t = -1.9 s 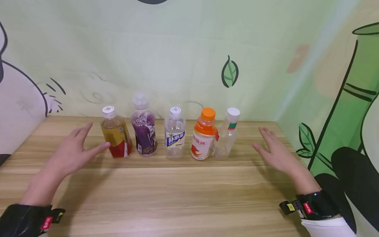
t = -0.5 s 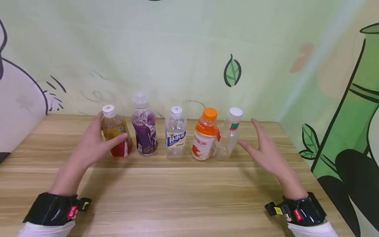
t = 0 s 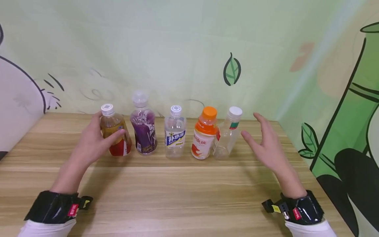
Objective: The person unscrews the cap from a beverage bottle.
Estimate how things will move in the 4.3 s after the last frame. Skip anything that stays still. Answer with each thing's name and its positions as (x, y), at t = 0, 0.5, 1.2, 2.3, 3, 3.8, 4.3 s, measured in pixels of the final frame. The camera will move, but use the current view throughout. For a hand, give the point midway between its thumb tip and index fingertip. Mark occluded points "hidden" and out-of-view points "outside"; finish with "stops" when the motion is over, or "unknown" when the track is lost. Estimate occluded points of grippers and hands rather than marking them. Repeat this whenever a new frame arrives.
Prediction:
bottle with gold and red label: (115, 132) (115, 132) (119, 138) (146, 149) (167, 154) (170, 158) (170, 160)
white printed bottle cap: (107, 108) (108, 108) (120, 111) (157, 125) (181, 136) (188, 142) (189, 144)
left hand: (119, 119) (119, 119) (127, 125) (156, 139) (177, 146) (179, 149) (175, 155)
right hand: (241, 122) (240, 120) (232, 124) (210, 134) (190, 135) (182, 142) (183, 144)

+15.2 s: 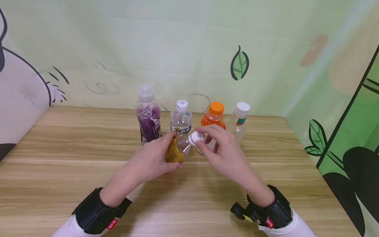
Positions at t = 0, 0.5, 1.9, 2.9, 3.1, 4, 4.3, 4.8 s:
bottle with gold and red label: (174, 153) (174, 153) (174, 153) (174, 153) (174, 153) (168, 149) (164, 146) (157, 145)
white printed bottle cap: (197, 138) (197, 139) (196, 138) (197, 138) (197, 138) (202, 133) (200, 139) (198, 152)
left hand: (180, 149) (180, 149) (180, 149) (180, 148) (181, 148) (174, 145) (169, 143) (162, 143)
right hand: (193, 136) (192, 136) (192, 136) (193, 136) (193, 135) (197, 133) (195, 138) (193, 150)

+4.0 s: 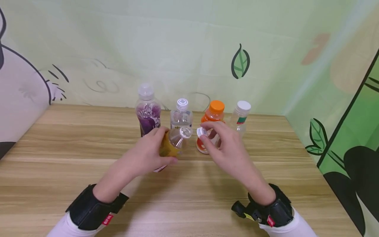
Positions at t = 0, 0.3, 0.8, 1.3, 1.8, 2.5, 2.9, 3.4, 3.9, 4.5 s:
bottle with gold and red label: (168, 147) (164, 145) (157, 143) (145, 144) (127, 142) (114, 126) (112, 122) stops
white printed bottle cap: (202, 132) (200, 138) (199, 151) (198, 162) (197, 166) stops
left hand: (174, 144) (169, 142) (162, 142) (153, 139) (136, 139) (120, 122) (117, 117) (115, 118) (112, 116) (109, 111)
right hand: (197, 132) (195, 137) (194, 149) (194, 159) (194, 163) (193, 164) (192, 164) (190, 158) (191, 152) (213, 123)

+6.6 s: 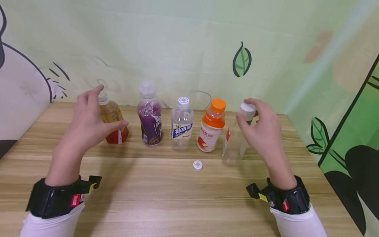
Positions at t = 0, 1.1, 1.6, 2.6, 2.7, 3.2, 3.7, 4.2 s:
clear water bottle with red and green label: (237, 135) (222, 139) (208, 143) (187, 151) (186, 151) (180, 149) stops
left hand: (119, 104) (125, 106) (132, 109) (155, 136) (158, 138) (167, 146) (169, 150) (170, 150)
right hand: (236, 109) (223, 115) (214, 121) (199, 133) (198, 134) (194, 136) stops

